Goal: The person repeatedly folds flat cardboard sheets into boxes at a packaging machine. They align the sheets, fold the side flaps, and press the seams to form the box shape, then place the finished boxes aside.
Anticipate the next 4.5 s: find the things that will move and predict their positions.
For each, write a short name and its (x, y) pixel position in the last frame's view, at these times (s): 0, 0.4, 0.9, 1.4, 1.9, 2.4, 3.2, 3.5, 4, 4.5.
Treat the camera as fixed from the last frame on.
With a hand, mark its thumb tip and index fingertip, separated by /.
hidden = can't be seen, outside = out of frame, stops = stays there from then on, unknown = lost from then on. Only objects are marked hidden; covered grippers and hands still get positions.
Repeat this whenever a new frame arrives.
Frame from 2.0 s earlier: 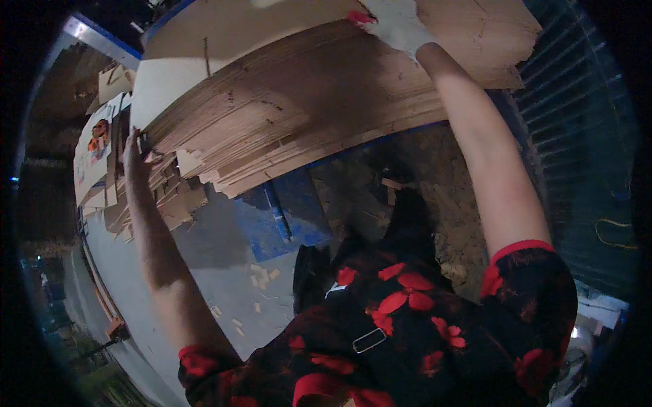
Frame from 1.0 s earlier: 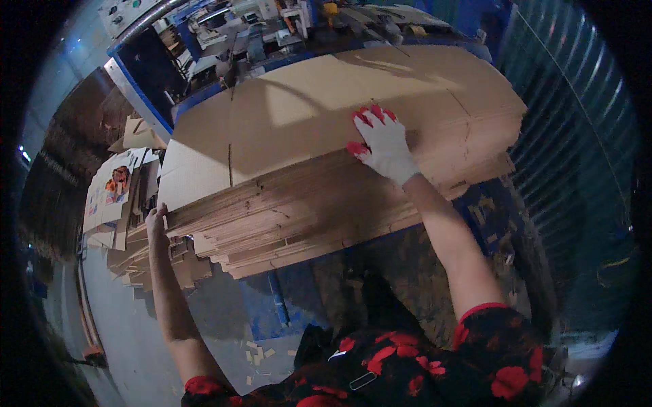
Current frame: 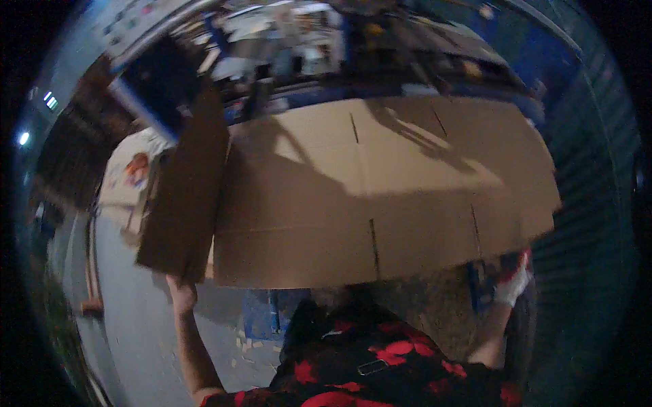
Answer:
JAVEL cardboard box blank: (341, 193) (373, 193) (337, 192) (336, 187) (332, 135) (311, 87) hidden hidden hidden hidden
JAVEL cardboard box blank: hidden hidden hidden hidden (338, 236) (338, 236) (349, 211) (364, 205) (342, 200) (340, 136)
left hand: (192, 270)/(189, 258) (202, 266)/(201, 247) (242, 268)/(235, 240) (264, 265)/(272, 242) (233, 207)/(242, 187) (259, 129)/(257, 102) (179, 283)/(165, 282) (177, 278)/(164, 269) (266, 278)/(276, 258) (253, 195)/(259, 172)
right hand: (525, 252)/(521, 243) (514, 242)/(520, 234) (427, 259)/(417, 250) (420, 252)/(409, 244) (399, 196)/(382, 185) (394, 106)/(382, 87) (515, 269)/(516, 259) (500, 264)/(510, 251) (464, 255)/(459, 242) (456, 183)/(442, 165)

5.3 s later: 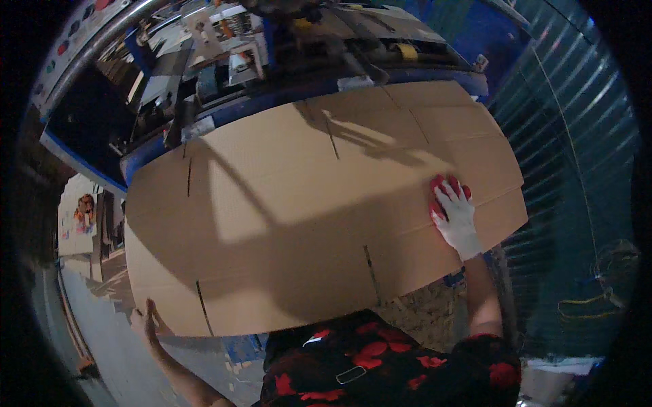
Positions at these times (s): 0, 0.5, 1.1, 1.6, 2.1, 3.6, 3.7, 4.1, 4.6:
JAVEL cardboard box blank: (321, 209) (332, 221) (300, 214) (319, 199) (272, 107) hidden hidden hidden hidden
JAVEL cardboard box blank: hidden hidden hidden (339, 298) (339, 298) (316, 269) (316, 267) (329, 283) (331, 269)
left hand: (149, 301)/(141, 312) (120, 332)/(105, 319) (244, 317)/(251, 295) (231, 302)/(230, 277) (225, 163)/(219, 136) (237, 347)/(242, 331) (242, 349)/(248, 332) (240, 352)/(238, 329) (208, 261)/(182, 241)
right hand: (435, 210)/(443, 184) (505, 236)/(513, 226) (434, 248)/(430, 241) (436, 235)/(428, 223) (411, 125)/(400, 102) (443, 301)/(443, 302) (446, 296)/(446, 297) (454, 312)/(443, 305) (453, 216)/(465, 202)

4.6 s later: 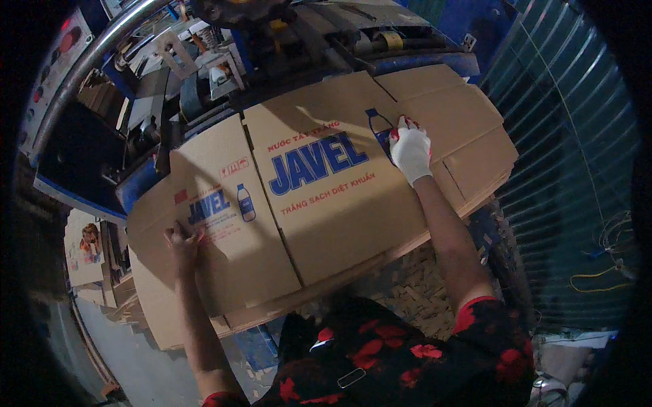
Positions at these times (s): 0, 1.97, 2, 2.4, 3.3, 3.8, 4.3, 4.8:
JAVEL cardboard box blank: (295, 193) (223, 99) (223, 99) hidden hidden hidden hidden hidden
JAVEL cardboard box blank: hidden (292, 220) (292, 220) (311, 238) (305, 236) (314, 234) (311, 228) (304, 221)
left hand: (202, 230)/(178, 220) (202, 238)/(180, 226) (194, 260)/(171, 254) (188, 337)/(171, 342) (259, 328)/(258, 309) (276, 324)/(271, 302) (253, 308)/(237, 280) (212, 255)/(192, 247)
right hand: (398, 135)/(405, 121) (382, 140)/(379, 119) (399, 153)/(396, 132) (469, 225)/(478, 203) (449, 250)/(439, 238) (448, 252)/(438, 236) (456, 238)/(442, 223) (414, 169)/(420, 154)

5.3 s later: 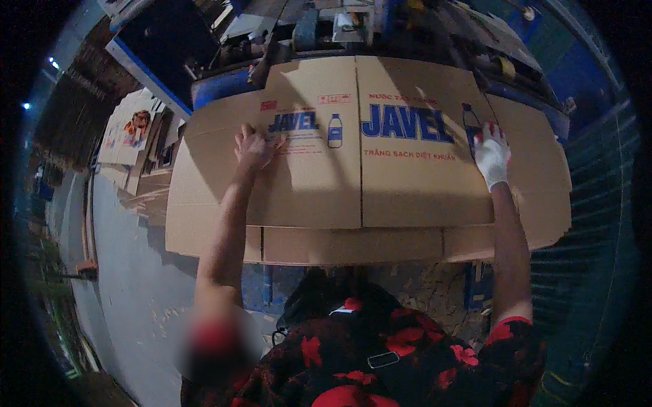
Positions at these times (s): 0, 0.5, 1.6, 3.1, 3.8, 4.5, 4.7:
JAVEL cardboard box blank: (367, 148) (384, 140) hidden hidden hidden hidden hidden
JAVEL cardboard box blank: (357, 246) (357, 246) (336, 187) (392, 203) (375, 196) (365, 55) (348, 38)
left hand: (278, 142)/(257, 133) (298, 232)/(288, 198) (196, 238)/(175, 238) (200, 255)/(200, 241) (283, 267)/(299, 246) (287, 101)/(288, 81) (262, 153)/(251, 136)
right hand: (471, 138)/(482, 124) (444, 226)/(447, 190) (473, 221)/(476, 195) (532, 248)/(540, 237) (478, 251)/(474, 246) (463, 103)/(455, 78) (477, 128)/(480, 105)

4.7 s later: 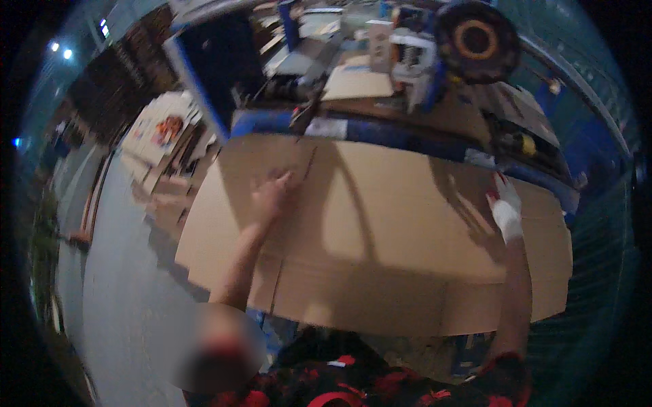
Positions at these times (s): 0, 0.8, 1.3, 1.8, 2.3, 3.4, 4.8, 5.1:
JAVEL cardboard box blank: (377, 234) (397, 258) (382, 240) (388, 219) (409, 123) hidden hidden hidden
JAVEL cardboard box blank: hidden hidden hidden hidden (390, 238) (407, 275) (395, 223) (400, 220)
left hand: (294, 187)/(286, 168) (168, 273)/(166, 264) (276, 291)/(286, 272) (295, 277)/(311, 258) (332, 156)/(339, 129) (145, 252)/(135, 238) (303, 273)/(318, 252) (290, 261)/(304, 239)
right hand: (491, 196)/(498, 175) (519, 341)/(523, 333) (471, 325)/(470, 318) (470, 306)/(470, 297) (481, 182)/(483, 168) (526, 353)/(542, 351) (465, 310)/(460, 291) (399, 294)/(386, 265)

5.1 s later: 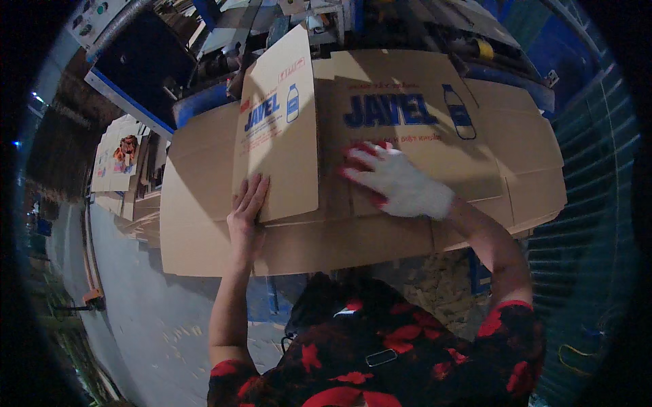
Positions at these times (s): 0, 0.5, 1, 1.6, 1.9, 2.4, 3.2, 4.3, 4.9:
JAVEL cardboard box blank: (357, 132) (355, 130) (359, 134) (362, 137) (364, 136) (360, 133) (373, 90) hidden hidden
JAVEL cardboard box blank: hidden hidden hidden hidden hidden (358, 249) (358, 249) (390, 328) (370, 222)
small cardboard scrap: hidden hidden (340, 134) (341, 152) (336, 190) hidden hidden hidden hidden
left hand: (264, 206)/(267, 179) (258, 208)/(257, 178) (267, 207)/(273, 179) (271, 206)/(278, 182) (272, 209)/(281, 182) (277, 211)/(285, 183) (287, 151)/(292, 123) (160, 318)/(146, 304) (249, 263)/(251, 246)
right hand: (379, 200)/(353, 173) (343, 188)/(326, 183) (356, 122)/(357, 115) (338, 140)/(339, 144) (334, 181)/(339, 187) (447, 220)/(450, 182) (435, 156)/(437, 130) (529, 314)/(537, 308) (471, 266)/(462, 256)

